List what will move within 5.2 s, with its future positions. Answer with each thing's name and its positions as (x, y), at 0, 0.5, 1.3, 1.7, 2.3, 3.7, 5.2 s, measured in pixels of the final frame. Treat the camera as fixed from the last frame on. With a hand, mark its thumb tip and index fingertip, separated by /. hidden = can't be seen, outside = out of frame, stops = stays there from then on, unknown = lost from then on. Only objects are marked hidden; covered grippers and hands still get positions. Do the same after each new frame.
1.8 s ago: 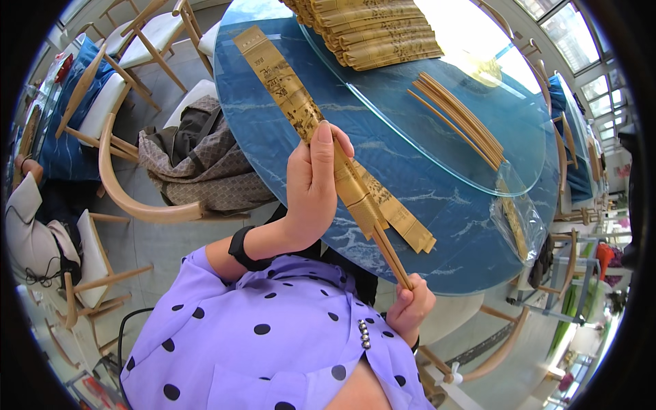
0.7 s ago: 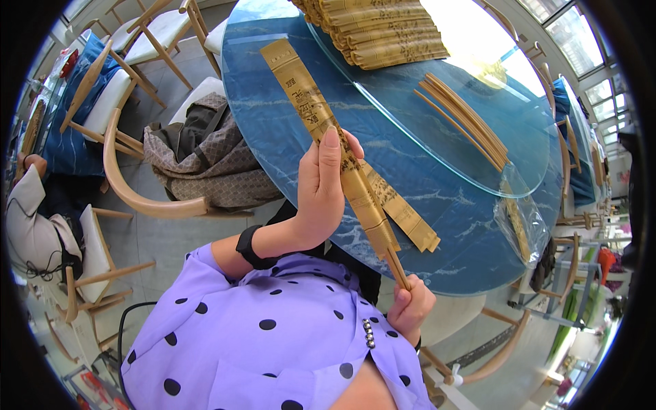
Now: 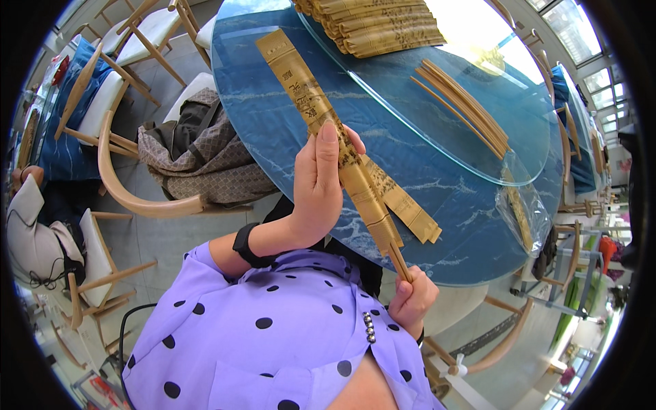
gold printed paper chopstick sleeve: (330, 131) (349, 141) (349, 145) (356, 155) (365, 171) (389, 156) (391, 173)
left hand: (320, 125)/(357, 143) (316, 107)/(344, 127) (318, 115)/(355, 134) (321, 119)/(349, 139) (322, 109)/(344, 130) (383, 157)/(385, 181) (385, 167)/(385, 190)
right hand: (399, 278)/(401, 282) (395, 275)/(402, 279) (396, 263)/(399, 270) (388, 271)/(395, 274) (375, 270)/(389, 265) (360, 276)/(366, 267) (370, 268)/(378, 266)

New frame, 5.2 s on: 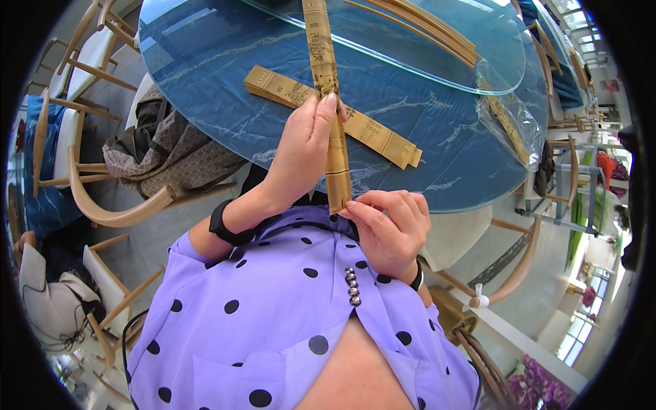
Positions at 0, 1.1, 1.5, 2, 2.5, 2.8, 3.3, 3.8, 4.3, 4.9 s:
gold printed paper chopstick sleeve: (327, 92) outside outside outside hidden hidden hidden hidden hidden hidden
pair of wooden chopsticks: hidden hidden hidden (410, 29) (406, 34) (384, 106) (393, 172) (438, 182) (436, 169) (442, 167)
left hand: (331, 95)/(341, 121) outside outside (275, 7)/outside (316, 132)/(322, 109) (324, 110)/(329, 100) (340, 147)/(343, 142) (364, 159)/(384, 126) (372, 145)/(381, 128) (367, 152)/(389, 125)
right hand: (347, 210)/(354, 206) (436, 149)/(448, 151) (446, 85)/(455, 82) (423, 48)/(432, 42) (427, 51)/(437, 48) (424, 131)/(433, 123) (408, 190)/(417, 178) (436, 195)/(441, 185) (421, 176)/(420, 177) (423, 166)/(418, 162)

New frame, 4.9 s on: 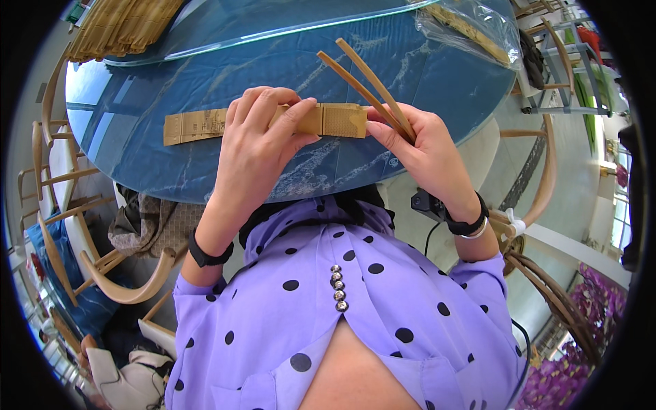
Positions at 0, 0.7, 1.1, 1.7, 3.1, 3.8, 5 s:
gold printed paper chopstick sleeve: (266, 120) (252, 153) (250, 157) (240, 149) (214, 132) (187, 107) (159, 123)
pair of wooden chopsticks: (395, 117) (375, 130) (373, 132) (399, 142) (367, 162) (331, 157) (312, 154)
left hand: (306, 139)/(310, 102) (341, 181)/(335, 138) (341, 172)/(334, 139) (323, 161)/(313, 127) (259, 158)/(278, 163) (258, 136)/(269, 140) (197, 135)/(233, 126)
right hand: (371, 126)/(368, 122) (346, 164)/(339, 157) (347, 160)/(344, 158) (400, 147)/(412, 144) (349, 171)/(363, 144) (321, 165)/(329, 143) (369, 193)/(377, 183)

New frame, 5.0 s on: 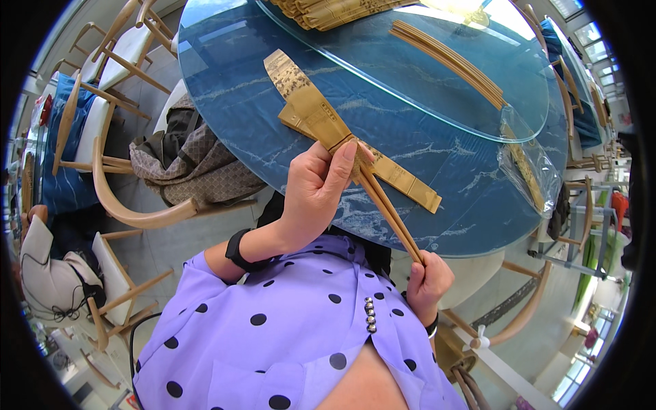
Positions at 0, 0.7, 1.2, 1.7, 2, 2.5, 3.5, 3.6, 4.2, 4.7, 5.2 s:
gold printed paper chopstick sleeve: (305, 102) (310, 107) (315, 114) (314, 124) (313, 124) (332, 128) (351, 147) (351, 147) (356, 154) (351, 149) (365, 160)
pair of wooden chopsticks: (387, 208) (386, 210) (389, 219) (393, 229) (400, 221) (414, 221) (426, 239) (427, 239) (433, 245) (432, 233) hidden
left hand: (348, 143)/(368, 155) (329, 127)/(358, 142) (333, 133)/(359, 153) (315, 118)/(340, 133) (321, 123)/(340, 135) (343, 131)/(361, 142) (344, 135)/(366, 145) (334, 126)/(359, 135) (335, 127)/(358, 140) (328, 125)/(352, 136) (339, 132)/(368, 145)
right hand: (410, 258)/(416, 254) (409, 256)/(415, 254) (404, 257)/(411, 256) (404, 257)/(411, 255) (414, 245)/(422, 244) (419, 235)/(427, 236) (416, 236)/(424, 237) (417, 237)/(425, 237) (417, 238)/(427, 235) (445, 232)/(439, 246) (445, 235)/(438, 251)

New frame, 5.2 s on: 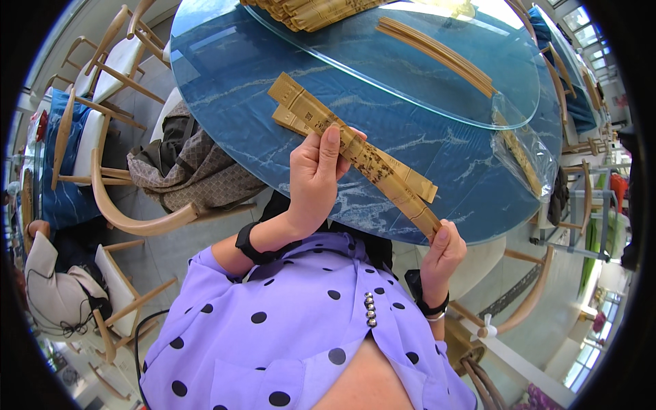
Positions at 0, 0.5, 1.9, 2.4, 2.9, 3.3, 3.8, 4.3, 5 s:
gold printed paper chopstick sleeve: (359, 153) (346, 147) (337, 152) (340, 162) (352, 174) (364, 146) outside outside outside
left hand: (331, 127)/(360, 139) (305, 108)/(331, 125) (324, 104)/(336, 124) (339, 111)/(352, 128) (365, 131)/(366, 152) (369, 147)/(374, 162) (319, 6)/outside outside (332, 116)/(337, 95)
right hand: (443, 223)/(438, 240) (417, 222)/(420, 220) (366, 246)/(371, 233) (347, 251)/(356, 242) (336, 261)/(350, 259) (349, 246)/(357, 233) (402, 205)/(414, 193) (459, 121)/(464, 123) (449, 73)/(452, 68)

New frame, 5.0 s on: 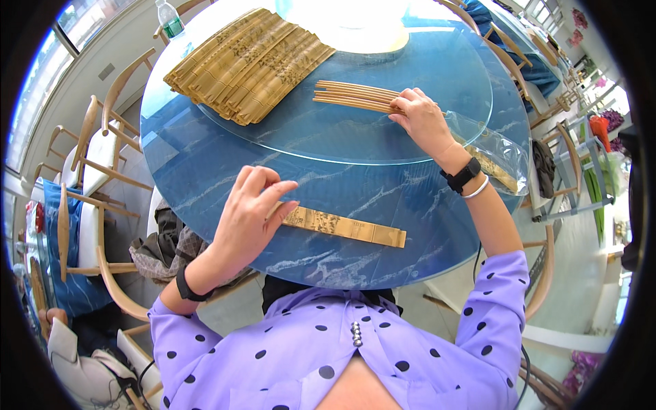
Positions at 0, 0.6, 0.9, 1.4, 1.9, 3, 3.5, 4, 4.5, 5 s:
gold printed paper chopstick sleeve: (328, 223) (328, 223) (328, 223) (332, 226) (323, 231) (319, 227) (316, 241) (313, 239) (298, 233) (299, 233)
pair of wooden chopsticks: (375, 106) (372, 122) (389, 122) (417, 214) (405, 216) (389, 227) (386, 225) (387, 229) (427, 249) (426, 248)
left hand: (291, 203)/(290, 185) (329, 256)/(329, 242) (358, 249)/(362, 221) (360, 245)/(363, 221) (377, 271)/(379, 235) (372, 269)/(376, 239) (372, 268)/(378, 246) (369, 260)/(378, 240) (355, 246)/(358, 224) (356, 243)/(354, 225)
right hand: (394, 115)/(396, 108) (389, 127)/(397, 120) (409, 139)/(420, 137) (409, 239)/(407, 233) (390, 256)/(386, 251) (380, 259)/(378, 251) (379, 259)/(377, 255) (382, 255)/(382, 246) (444, 260)/(451, 241) (441, 258)/(449, 240)

